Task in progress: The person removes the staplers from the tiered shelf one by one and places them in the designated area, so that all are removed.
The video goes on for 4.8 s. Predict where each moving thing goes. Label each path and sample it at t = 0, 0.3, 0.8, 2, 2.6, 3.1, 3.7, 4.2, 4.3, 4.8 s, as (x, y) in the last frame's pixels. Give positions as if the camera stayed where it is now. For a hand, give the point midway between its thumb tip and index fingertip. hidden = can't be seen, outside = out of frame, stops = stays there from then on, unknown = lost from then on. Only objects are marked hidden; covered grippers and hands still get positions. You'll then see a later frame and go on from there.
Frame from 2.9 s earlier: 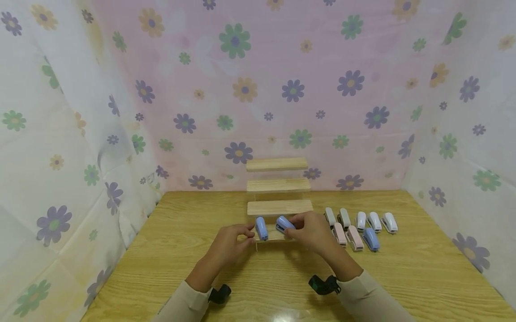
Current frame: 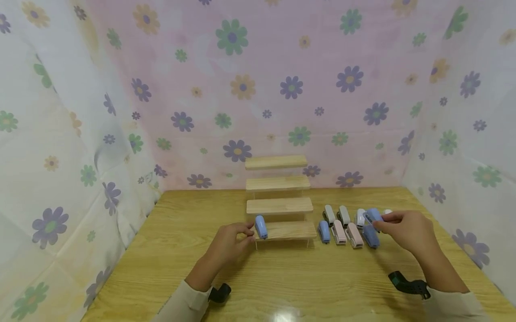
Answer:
blue mini stapler: (373, 217) (384, 221) (387, 233) (385, 236) stops
right hand: (382, 222) (392, 225) (394, 237) (394, 244) (395, 240) (380, 229) (339, 220) (316, 215) (312, 215) (293, 217)

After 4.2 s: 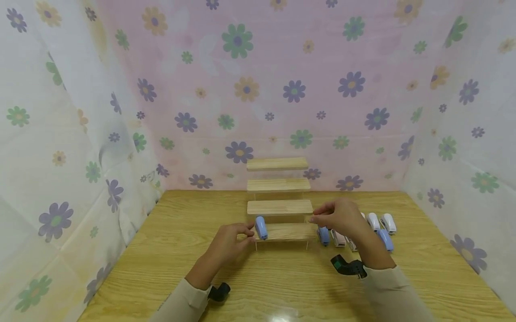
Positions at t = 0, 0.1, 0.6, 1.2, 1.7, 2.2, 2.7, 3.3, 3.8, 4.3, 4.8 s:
blue mini stapler: (261, 227) (261, 227) (261, 227) (261, 227) (261, 226) (263, 225) (264, 225) (270, 225) (281, 223) (296, 224) (314, 222)
right hand: (316, 217) (313, 217) (294, 218) (271, 228) (268, 229) (268, 231) (269, 233) (276, 232) (288, 231) (302, 231) (322, 229)

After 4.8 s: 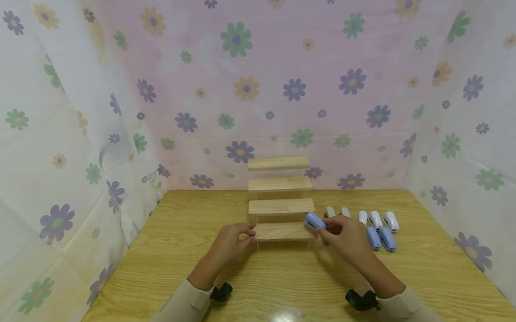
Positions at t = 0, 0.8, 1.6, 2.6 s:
blue mini stapler: (315, 222) (358, 222) (394, 223) (403, 236)
right hand: (324, 229) (366, 229) (402, 231) (412, 245)

